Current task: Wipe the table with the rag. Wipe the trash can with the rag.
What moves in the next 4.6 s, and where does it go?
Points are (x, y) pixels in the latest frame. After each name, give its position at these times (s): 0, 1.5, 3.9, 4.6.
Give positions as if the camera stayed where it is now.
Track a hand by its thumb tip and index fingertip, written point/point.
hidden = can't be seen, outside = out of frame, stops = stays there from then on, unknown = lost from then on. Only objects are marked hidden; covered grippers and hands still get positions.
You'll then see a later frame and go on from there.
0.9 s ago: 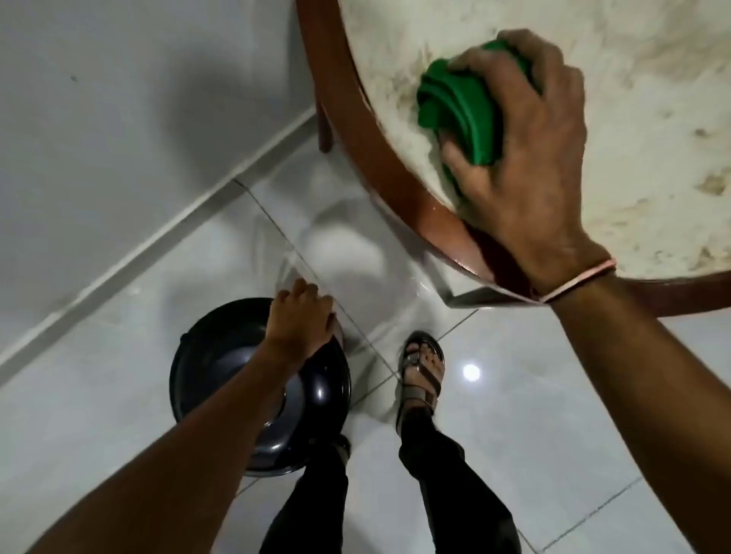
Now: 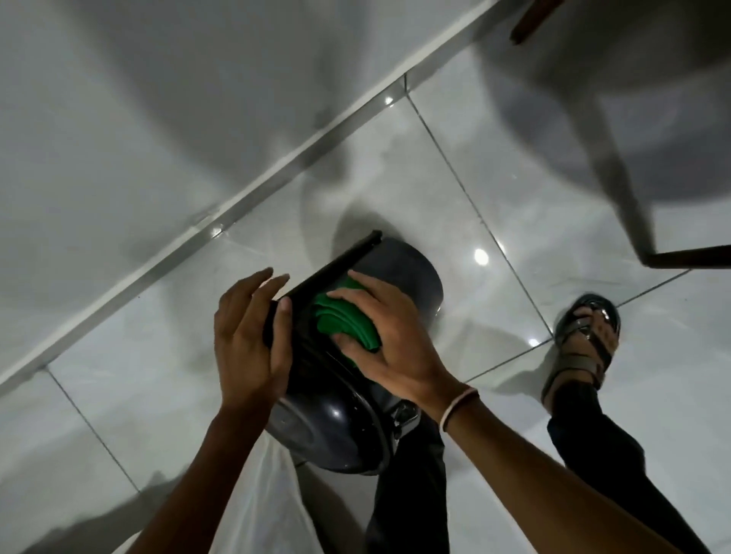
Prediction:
green rag: (346, 316) (366, 275) hidden (439, 279)
black lidded trash can: (352, 360) (361, 338) hidden (376, 380)
left hand: (278, 298)/(282, 275) (267, 315)/(288, 316) unknown
right hand: (333, 333)/(330, 290) (356, 271)/(355, 253) unknown

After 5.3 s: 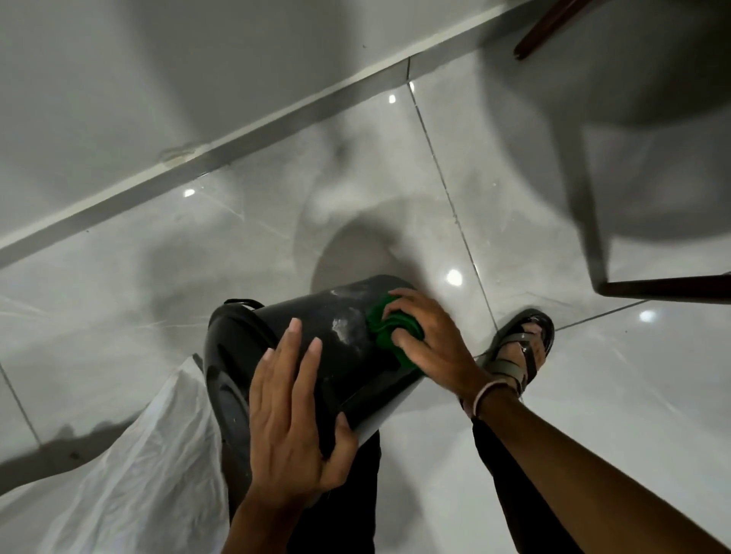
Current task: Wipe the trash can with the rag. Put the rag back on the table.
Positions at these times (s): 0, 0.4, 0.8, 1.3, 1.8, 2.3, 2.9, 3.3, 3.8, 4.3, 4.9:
green rag: (395, 329) (411, 330) (400, 344) (376, 344) (346, 396) (339, 390) (315, 355) (380, 319) (364, 317) (398, 324) (485, 280)
black lidded trash can: (320, 371) (315, 370) (310, 369) (319, 382) (322, 392) (305, 402) (315, 405) (324, 410) (328, 410) (345, 408) (374, 413)
left hand: (342, 405)/(309, 335) (324, 394)/(285, 330) (324, 397)/(279, 334) (299, 390)/(267, 342) (268, 386)/(251, 348) (221, 366)/(214, 335) (250, 382)/(236, 347) (254, 395)/(245, 357) (294, 399)/(281, 356) (322, 387)/(316, 349) (374, 327)/(359, 338)
right hand: (391, 335)/(385, 319) (405, 343)/(401, 334) (393, 350)/(389, 345) (366, 331)/(366, 305) (342, 412)/(322, 378) (324, 417)/(312, 386) (297, 354)/(296, 323) (371, 316)/(373, 301) (350, 309)/(351, 303) (387, 334)/(382, 312) (488, 255)/(478, 252)

